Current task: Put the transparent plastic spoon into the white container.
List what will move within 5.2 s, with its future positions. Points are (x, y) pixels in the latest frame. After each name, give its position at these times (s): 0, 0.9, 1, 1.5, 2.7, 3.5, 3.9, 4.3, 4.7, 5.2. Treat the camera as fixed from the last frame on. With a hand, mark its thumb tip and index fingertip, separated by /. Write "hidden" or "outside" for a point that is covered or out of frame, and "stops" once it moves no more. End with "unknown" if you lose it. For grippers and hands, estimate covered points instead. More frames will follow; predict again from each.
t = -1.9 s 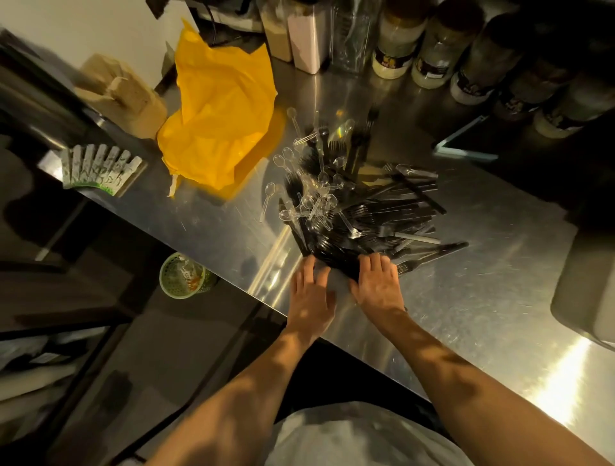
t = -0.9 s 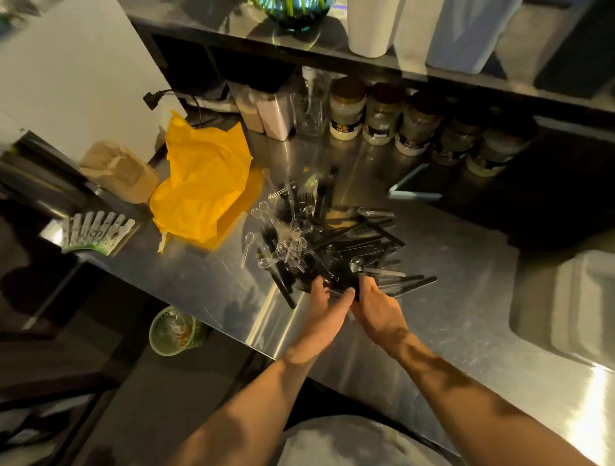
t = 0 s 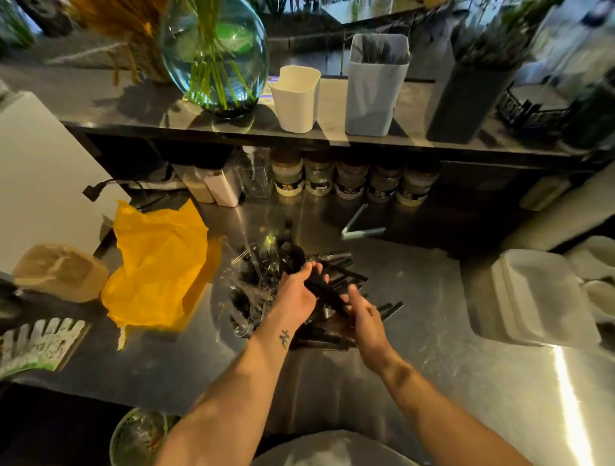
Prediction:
bunch of black plastic forks: (315, 282) (322, 290) (323, 293) (335, 305) (356, 199) outside outside outside outside outside
left hand: (315, 268)/(314, 263) (326, 293)/(334, 280) (328, 295)/(336, 283) (335, 300)/(346, 291) (356, 231)/(353, 202) (391, 27)/(380, 15) (349, 27)/(367, 12) outside/(371, 10) outside/(370, 11) outside/(373, 19)
right hand: (345, 292)/(334, 305) (330, 267)/(323, 271) (329, 272)/(327, 273) (338, 280)/(340, 279) (338, 195)/(357, 185) outside outside outside outside outside

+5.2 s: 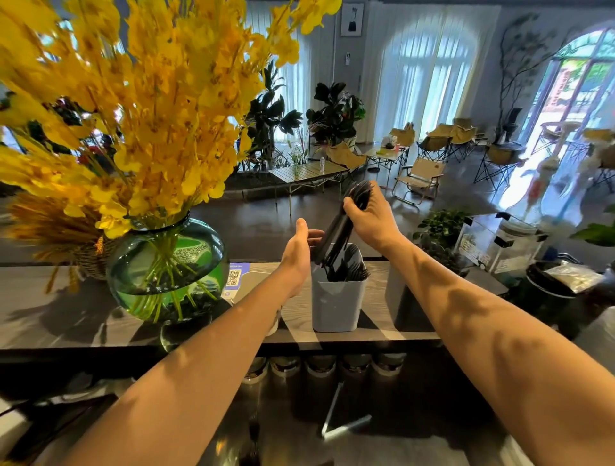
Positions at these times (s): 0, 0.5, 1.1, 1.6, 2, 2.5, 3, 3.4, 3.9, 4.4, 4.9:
bunch of black plastic forks: (341, 226) (338, 231) (344, 228) (334, 246) (338, 256) (336, 258) (337, 258) (334, 261) (334, 260) (334, 260) hidden
left hand: (302, 221)/(327, 240) (302, 222)/(328, 241) (301, 219)/(331, 237) (312, 225)/(337, 237) (324, 243)/(327, 232) (331, 260)/(325, 237) (327, 265)/(322, 246) (328, 264)/(320, 247) (310, 316)/(303, 285) outside outside
right hand: (346, 199)/(354, 198) (339, 203)/(348, 198) (351, 203)/(357, 198) (326, 234)/(334, 219) (328, 248)/(330, 233) (348, 251)/(332, 238) (351, 251)/(342, 236) (343, 250)/(341, 234) (334, 297)/(325, 271) outside outside

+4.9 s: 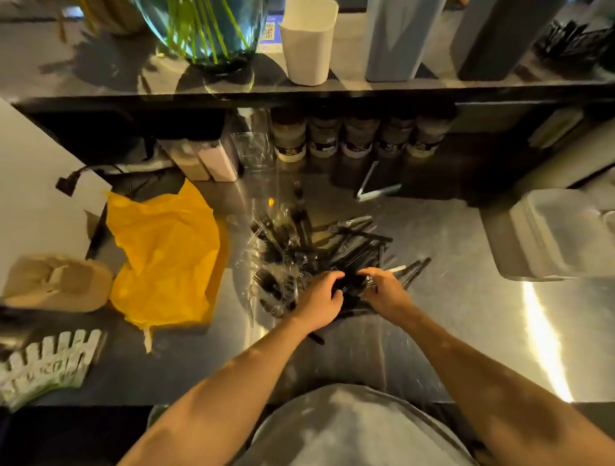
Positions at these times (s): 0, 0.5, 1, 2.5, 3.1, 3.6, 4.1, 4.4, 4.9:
bunch of black plastic forks: (352, 285) (352, 285) (351, 260) (376, 231) (385, 226) (389, 222) (405, 245) (419, 259) (437, 280)
left hand: (339, 290)/(341, 273) (338, 283)/(344, 267) (325, 280)/(334, 267) (385, 241)/(342, 236) (376, 233)/(354, 237) (361, 225)/(347, 229) (347, 219)/(337, 220) (357, 229)/(351, 231) (374, 248)/(371, 245)
right hand: (371, 291)/(359, 276) (362, 290)/(355, 257) (354, 292)/(344, 260) (382, 260)/(374, 251) (374, 258)/(378, 251) (373, 250)/(389, 241) (399, 275)/(400, 265) (427, 256)/(422, 258) (426, 276)/(416, 267)

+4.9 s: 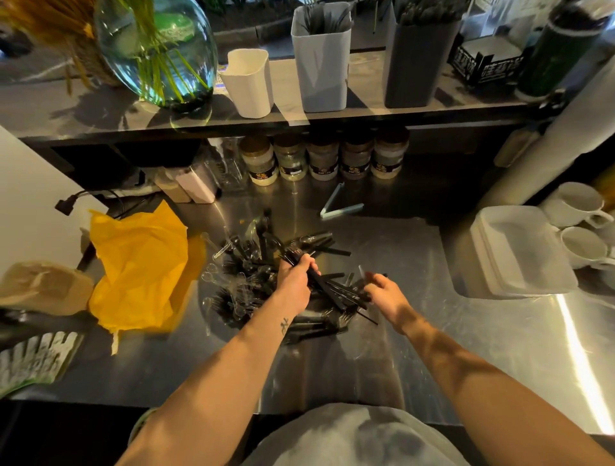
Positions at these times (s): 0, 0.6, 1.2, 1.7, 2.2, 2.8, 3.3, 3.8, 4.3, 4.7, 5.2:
bunch of black plastic forks: (315, 279) (328, 272) (329, 265) (324, 269) (334, 272) (333, 251) (322, 183) (345, 31) outside outside outside
left hand: (311, 259)/(309, 256) (324, 257)/(325, 257) (336, 251)/(338, 262) (343, 251)/(338, 265) (354, 277)/(350, 277) (348, 271)/(347, 268) (329, 210)/(334, 186) (299, 57)/(301, 56) outside outside outside
right hand: (368, 289)/(361, 280) (369, 276)/(347, 279) (355, 282)/(338, 282) (357, 264)/(333, 276) (337, 253)/(332, 255) (317, 238)/(319, 237) (306, 173)/(307, 171) (332, 18)/(338, 22) outside outside outside

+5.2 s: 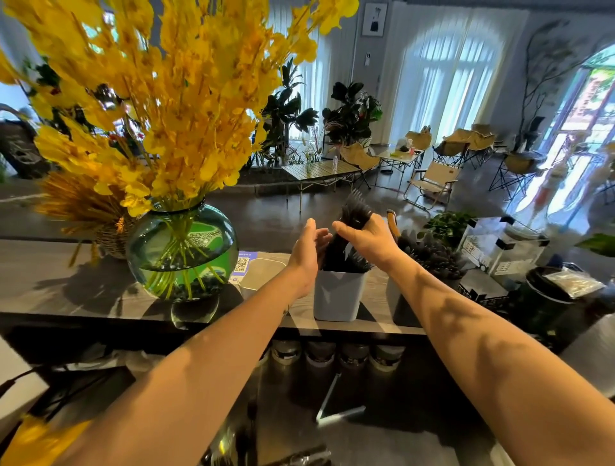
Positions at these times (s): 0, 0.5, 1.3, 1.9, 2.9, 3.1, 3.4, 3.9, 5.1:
bunch of black plastic forks: (346, 233) (339, 254) (340, 251) (339, 256) (332, 268) hidden hidden hidden hidden
left hand: (312, 222)/(332, 235) (315, 222)/(333, 232) (333, 245)/(333, 247) (325, 267)/(328, 246) outside outside outside outside outside
right hand: (333, 222)/(341, 228) (325, 240)/(345, 217) (333, 230)/(326, 224) (355, 253)/(340, 243) outside outside outside outside outside

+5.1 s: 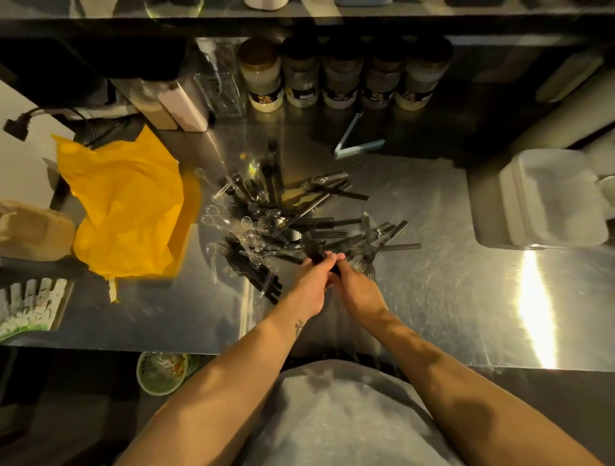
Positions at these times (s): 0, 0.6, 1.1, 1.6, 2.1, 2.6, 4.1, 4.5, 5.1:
bunch of black plastic forks: (322, 258) (341, 265) (352, 277) (350, 278) (353, 282) (358, 281) (288, 240) (259, 237) (238, 245)
small bunch of black plastic forks: (375, 243) (375, 243) (376, 242) (369, 247) (371, 249) (363, 247) hidden hidden hidden
transparent plastic spoon: (366, 227) (366, 227) (366, 227) (366, 227) (414, 229) (419, 228) stops
left hand: (336, 257)/(337, 257) (325, 264)/(326, 262) (334, 272)/(335, 268) (334, 274)/(336, 273) (336, 276)/(337, 275) (336, 270)/(337, 268) (305, 231)/(308, 226) (285, 212)/(293, 215) (278, 197)/(282, 204)
right hand: (330, 272)/(331, 257) (385, 277)/(374, 257) (379, 262)/(365, 234) (377, 254)/(363, 237) (378, 254)/(366, 246) (374, 260)/(362, 245) (314, 250)/(315, 229) (322, 244)/(318, 244) (307, 244)/(291, 257)

